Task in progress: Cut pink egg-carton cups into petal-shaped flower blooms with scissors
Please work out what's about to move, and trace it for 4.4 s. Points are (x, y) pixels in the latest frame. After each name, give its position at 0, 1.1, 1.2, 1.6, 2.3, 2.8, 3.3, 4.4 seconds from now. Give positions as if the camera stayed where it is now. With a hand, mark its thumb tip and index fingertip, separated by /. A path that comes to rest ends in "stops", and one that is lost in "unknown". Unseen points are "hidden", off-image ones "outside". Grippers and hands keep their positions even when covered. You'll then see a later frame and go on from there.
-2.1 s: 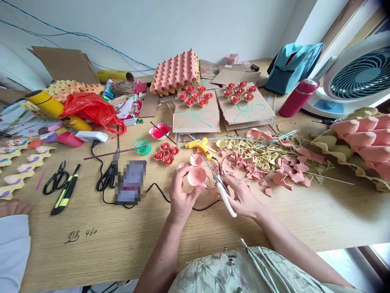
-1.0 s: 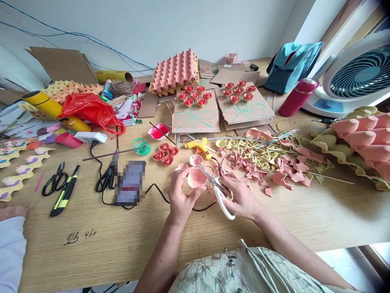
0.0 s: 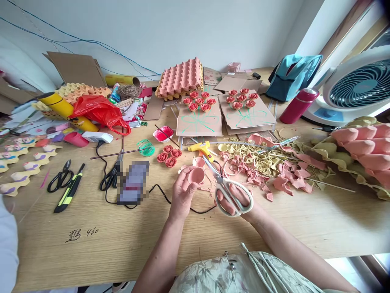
white-handled scissors: (222, 183) (225, 180) (224, 181) (220, 184) (219, 186) (217, 186) (214, 190) (218, 188)
left hand: (196, 183)/(196, 168) (205, 181)/(195, 163) (206, 181)/(198, 165) (208, 182)/(198, 168) (204, 179)/(191, 164) (202, 178)/(192, 166) (202, 179)/(190, 170) (206, 180)/(196, 165)
right hand: (229, 185)/(219, 200) (227, 181)/(218, 191) (225, 184)/(216, 192) (221, 188)/(217, 198) (217, 194)/(218, 199) (213, 194)/(215, 198) (211, 202)/(218, 200) (214, 196)/(218, 201)

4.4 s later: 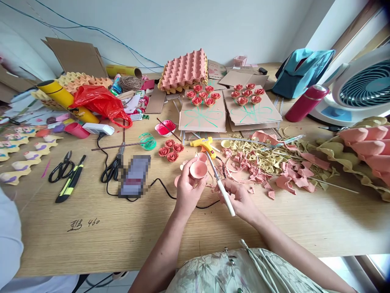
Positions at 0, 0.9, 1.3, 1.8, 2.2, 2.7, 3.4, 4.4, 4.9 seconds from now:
white-handled scissors: (220, 184) (216, 185) (217, 185) (217, 186) (217, 185) (221, 186) (230, 176) (228, 181) (225, 182)
pink egg-carton cup: (198, 169) (200, 173) (200, 174) (198, 174) (197, 171) (196, 171) (208, 172) (169, 176) (170, 177)
left hand: (208, 175)/(199, 160) (212, 180)/(199, 167) (212, 180)/(200, 168) (210, 180)/(199, 167) (204, 177)/(197, 162) (200, 179)/(197, 163) (212, 180)/(208, 161) (171, 180)/(168, 171) (181, 185)/(176, 173)
right hand: (216, 191)/(220, 197) (215, 194)/(220, 192) (216, 194)/(223, 196) (218, 195)/(226, 199) (217, 192)/(227, 199) (222, 194)/(219, 202) (235, 179)/(224, 190) (230, 186)/(220, 193) (227, 189)/(219, 194)

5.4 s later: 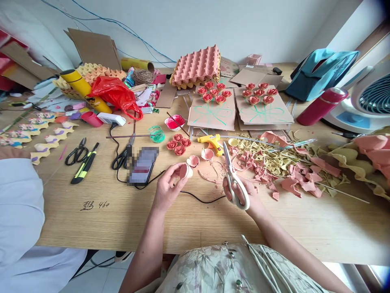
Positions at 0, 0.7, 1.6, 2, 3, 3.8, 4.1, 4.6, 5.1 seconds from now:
white-handled scissors: (232, 177) (240, 172) (242, 183) (239, 180) (220, 184) (215, 189) stops
pink egg-carton cup: (185, 171) (221, 187) (218, 180) (215, 180) (198, 173) (201, 176) stops
left hand: (187, 176)/(186, 165) (217, 191)/(220, 182) (213, 185)/(214, 171) (208, 182)/(212, 171) (194, 171)/(201, 172) (198, 177)/(203, 176) (197, 177)/(204, 177) (197, 178)/(205, 176) (196, 180)/(201, 174)
right hand: (230, 184)/(225, 188) (227, 191)/(226, 177) (222, 194)/(228, 187) (221, 194)/(227, 186) (213, 197)/(224, 194) (213, 201)/(221, 193) (214, 199)/(222, 193) (216, 199)/(224, 197) (216, 197)/(228, 201)

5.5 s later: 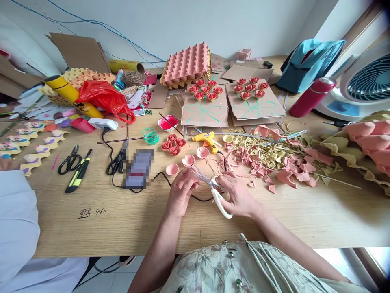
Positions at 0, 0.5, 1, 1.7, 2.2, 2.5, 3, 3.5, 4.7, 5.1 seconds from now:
white-handled scissors: (214, 188) (213, 188) (213, 188) (213, 186) (213, 188) (214, 188) (215, 186) (214, 187) (221, 178) (225, 176)
left hand: (193, 179)/(193, 170) (194, 180)/(194, 171) (192, 181)/(190, 169) (195, 180)/(191, 167) (194, 182)/(191, 167) (194, 182)/(190, 167) (196, 182)/(190, 168) (197, 183)/(192, 169) (190, 180)/(192, 165) (200, 182)/(202, 170)
right hand: (213, 197)/(220, 194) (213, 197)/(221, 195) (213, 195)/(225, 200) (213, 195)/(219, 193) (213, 197)/(222, 198) (214, 195)/(226, 199) (215, 194)/(221, 194) (214, 196)/(223, 196) (218, 186)/(222, 190) (221, 183)/(225, 187)

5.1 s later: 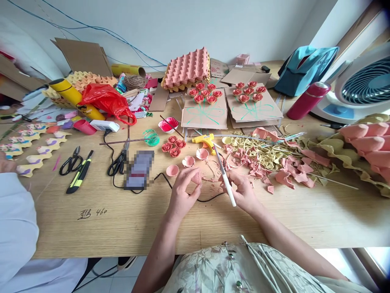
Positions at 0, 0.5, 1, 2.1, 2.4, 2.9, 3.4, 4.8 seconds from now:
white-handled scissors: (224, 176) (224, 176) (220, 177) (220, 178) (220, 178) (220, 181) (220, 180) (229, 166)
pink egg-carton cup: (172, 170) (172, 170) (172, 170) (175, 170) (173, 170) (187, 175) (190, 176) (213, 176)
pink egg-carton cup: (196, 177) (197, 177) (194, 174) (191, 177) (191, 177) (191, 177) (190, 179) (216, 177)
left hand: (199, 182)/(201, 170) (196, 183)/(196, 168) (197, 180)/(191, 168) (178, 176)/(177, 166) (174, 173)/(173, 164) (190, 180)/(187, 169) (193, 181)/(191, 169) (210, 183)/(209, 170)
right hand: (220, 183)/(224, 187) (220, 183)/(223, 188) (217, 184)/(222, 189) (219, 185)/(223, 190) (219, 185)/(224, 191) (219, 186)/(224, 191) (218, 187)/(222, 191) (219, 177)/(218, 172)

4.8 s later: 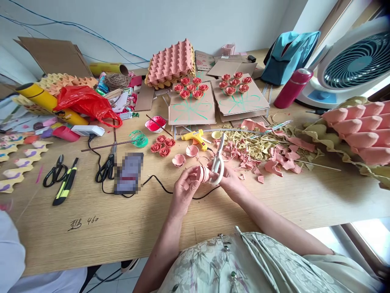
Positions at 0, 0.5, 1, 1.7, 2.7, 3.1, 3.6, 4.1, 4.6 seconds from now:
white-handled scissors: (218, 161) (217, 161) (217, 162) (217, 162) (219, 161) (221, 162) (217, 168) (226, 162) (214, 175)
pink egg-carton cup: (200, 173) (199, 175) (198, 177) (200, 176) (196, 177) (199, 181) (198, 178) (186, 174) (195, 178)
pink egg-carton cup: (205, 174) (203, 176) (203, 177) (206, 177) (199, 180) (201, 184) (203, 182) (203, 178) (202, 188)
left hand: (199, 180)/(199, 167) (202, 181)/(198, 170) (200, 182)/(197, 170) (202, 183)/(199, 168) (193, 183)/(195, 181) (193, 183)/(197, 180) (199, 182)/(199, 171) (184, 175)/(185, 169) (197, 183)/(197, 177)
right hand: (208, 173)/(208, 168) (204, 180)/(207, 169) (204, 183)/(205, 170) (208, 178)/(207, 169) (207, 180)/(209, 170) (208, 182)/(210, 169) (202, 186)/(208, 177) (209, 180)/(215, 170) (204, 187)/(208, 182)

